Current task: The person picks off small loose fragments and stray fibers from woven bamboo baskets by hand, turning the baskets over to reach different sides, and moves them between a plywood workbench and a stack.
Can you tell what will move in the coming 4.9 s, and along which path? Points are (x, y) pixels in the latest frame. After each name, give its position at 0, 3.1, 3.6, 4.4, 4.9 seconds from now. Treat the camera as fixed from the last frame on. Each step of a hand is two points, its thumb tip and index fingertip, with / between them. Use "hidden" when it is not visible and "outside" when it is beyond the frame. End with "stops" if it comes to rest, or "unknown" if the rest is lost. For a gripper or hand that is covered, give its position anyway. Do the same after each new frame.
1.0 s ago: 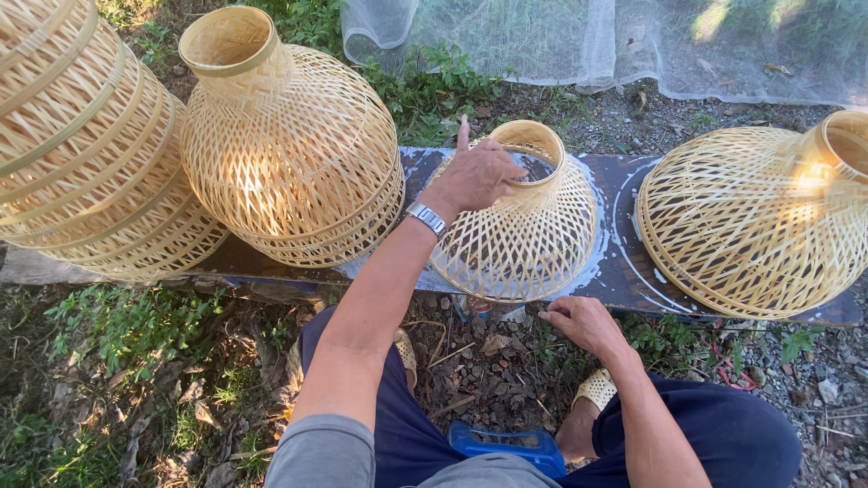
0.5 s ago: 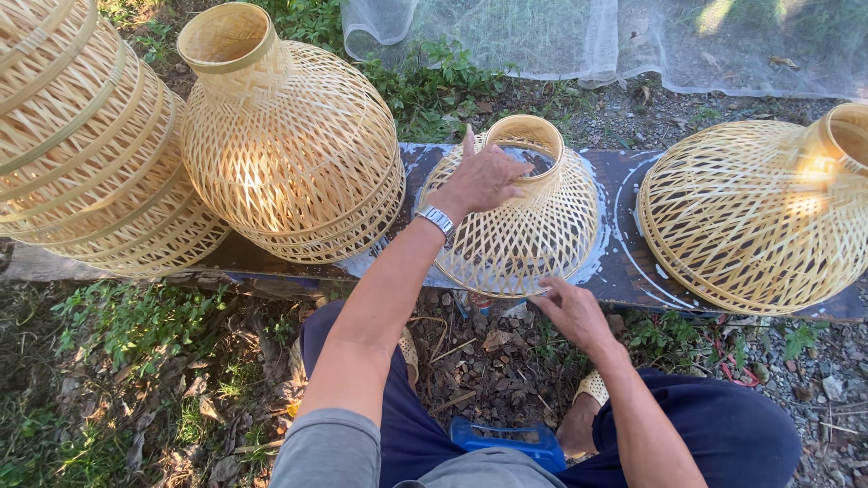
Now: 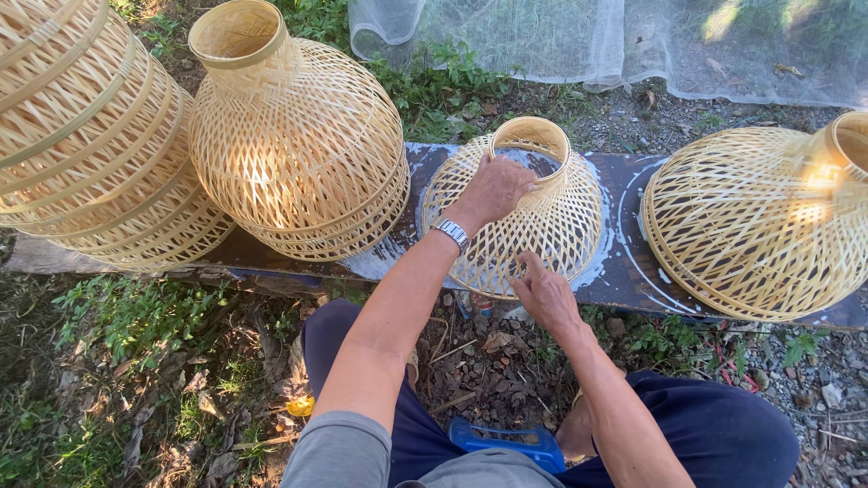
woven bamboo basket: (515, 214) (278, 104) (271, 129) (287, 115) (287, 115)
left hand: (533, 187)/(528, 186) (245, 5)/(237, 0) (252, 49)/(236, 6) (489, 235)/(489, 210) (487, 237)/(488, 212)
right hand: (512, 282)/(522, 258) (659, 263)/(675, 237) unknown

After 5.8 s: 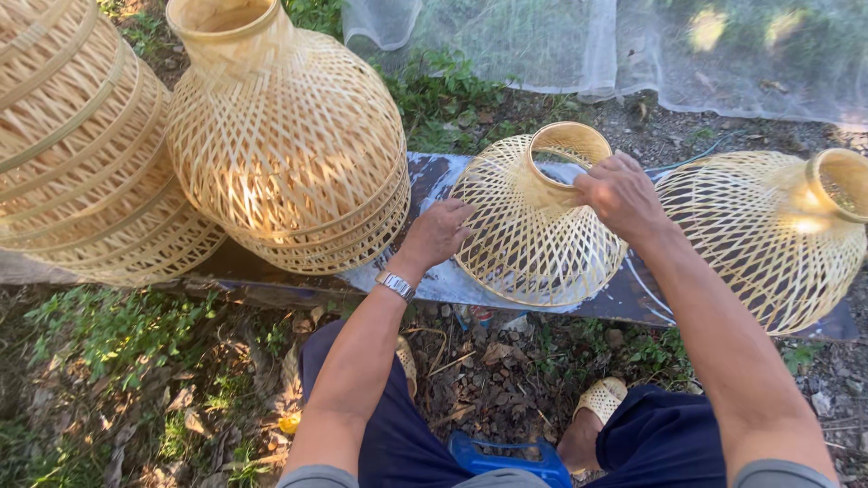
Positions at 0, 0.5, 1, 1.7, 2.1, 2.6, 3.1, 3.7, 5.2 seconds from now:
woven bamboo basket: (540, 217) (528, 220) (531, 218) (534, 219) (534, 218) (532, 216) (532, 216) (534, 222) (523, 244)
left hand: (473, 231)/(473, 208) (531, 214)/(535, 174) (574, 209)/(575, 173) (567, 203)/(570, 180) (563, 203)/(567, 182) (556, 201)/(566, 180) (557, 201)/(567, 181) (554, 198)/(562, 191) (595, 179)/(597, 175)
right hand: (577, 196)/(582, 186) (521, 284)/(525, 279) (511, 280)/(521, 273) (509, 283)/(517, 278) (508, 280)/(515, 278) (496, 274)/(502, 268) (492, 271)/(501, 274) (498, 311)/(500, 298) (544, 304)/(543, 290)

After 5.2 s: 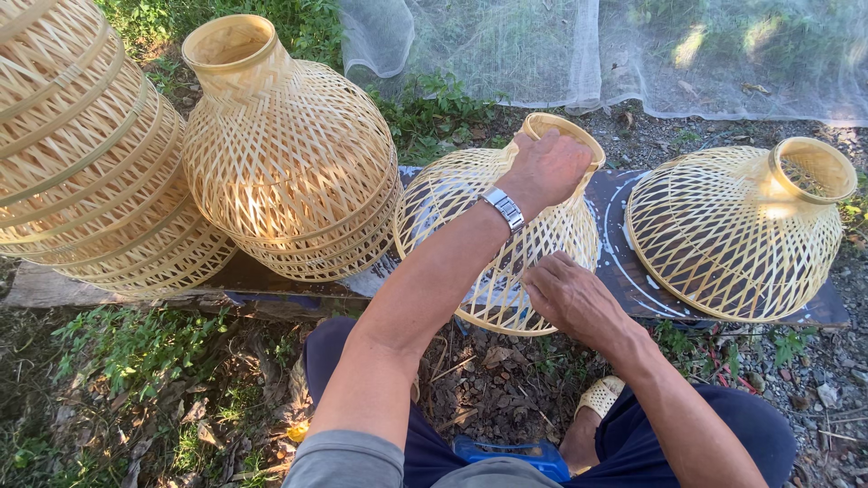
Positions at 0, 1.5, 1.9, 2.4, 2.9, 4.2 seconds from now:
woven bamboo basket: (502, 230) (494, 239) (505, 235) (533, 236) (545, 234) (540, 215)
left hand: (572, 171)/(575, 168) (559, 180)/(563, 173) (557, 178)/(562, 175) (571, 168)/(577, 155) (576, 166)/(580, 154) (547, 133)/(534, 134)
right hand: (529, 291)/(528, 277) (512, 302)/(515, 287) (515, 300)/(514, 282) (570, 303)/(585, 279) (536, 309)/(557, 285) (600, 297)/(629, 278)

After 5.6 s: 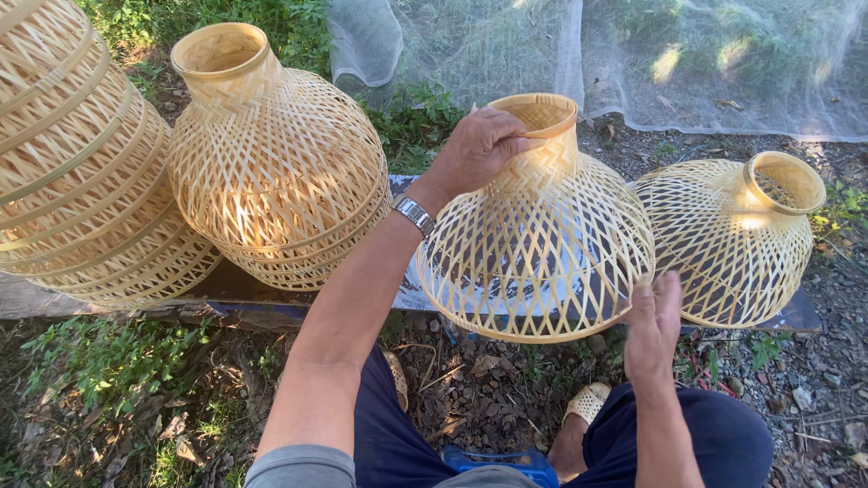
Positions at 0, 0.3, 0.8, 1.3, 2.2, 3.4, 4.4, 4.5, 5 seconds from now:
woven bamboo basket: (536, 228) (549, 223) (519, 211) (520, 221) (525, 214) (519, 227) (511, 238) stops
left hand: (528, 149)/(521, 141) (538, 145)/(520, 146) (527, 134)/(519, 130) (537, 141)/(526, 140) (521, 145)/(505, 140) (528, 149)/(506, 147) (533, 156)/(508, 158) stops
right hand: (635, 285)/(662, 266) (602, 293)/(648, 273) (534, 303)/(569, 266) (511, 300)/(541, 270) (592, 293)/(632, 267) (543, 310)/(579, 269) (517, 319)/(548, 289) (516, 320)/(547, 287) (508, 320)/(535, 287)

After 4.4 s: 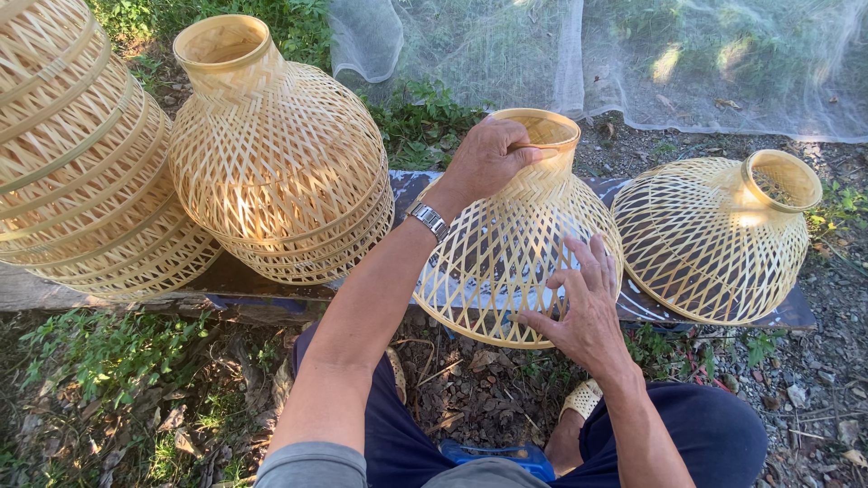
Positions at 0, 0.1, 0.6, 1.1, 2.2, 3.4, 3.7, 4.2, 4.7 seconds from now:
woven bamboo basket: (517, 239) (516, 239) (512, 237) (540, 223) (524, 223) (528, 224) (526, 222) (518, 226) (513, 218)
left hand: (539, 158)/(515, 159) (539, 157)/(514, 158) (539, 158)/(515, 157) (531, 148)/(515, 149) (540, 147)/(529, 147) (542, 147)/(531, 143) (543, 146)/(532, 142) (541, 153)/(531, 156) (530, 150)/(521, 149)
right hand: (521, 319)/(553, 289) (520, 320)/(552, 287) (513, 320)/(540, 288) (626, 290)/(653, 271) (502, 297)/(531, 274) (515, 302)/(542, 271) (518, 294)/(538, 270) (547, 279)/(580, 254) (556, 293)/(584, 258)

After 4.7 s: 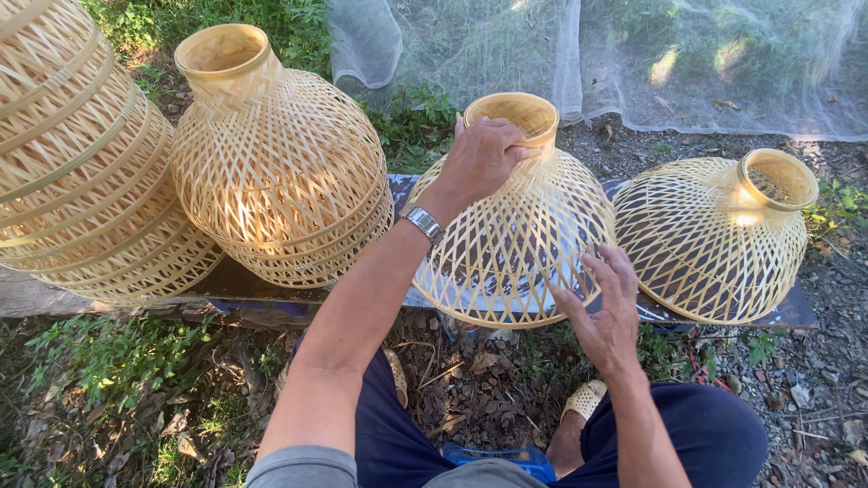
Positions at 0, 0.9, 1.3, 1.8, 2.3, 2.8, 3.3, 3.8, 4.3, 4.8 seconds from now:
woven bamboo basket: (511, 220) (517, 233) (515, 236) (515, 239) (523, 230) (521, 233) (518, 231) (513, 221) (485, 233) (493, 225)
right hand: (556, 294)/(583, 259) (521, 323)/(550, 283) (518, 320)/(549, 290) (524, 320)/(555, 286) (582, 296)/(612, 275) (514, 311)/(539, 276) (527, 311)/(555, 282) (535, 301)/(558, 274) (484, 287)/(484, 275) (486, 286)/(486, 274)

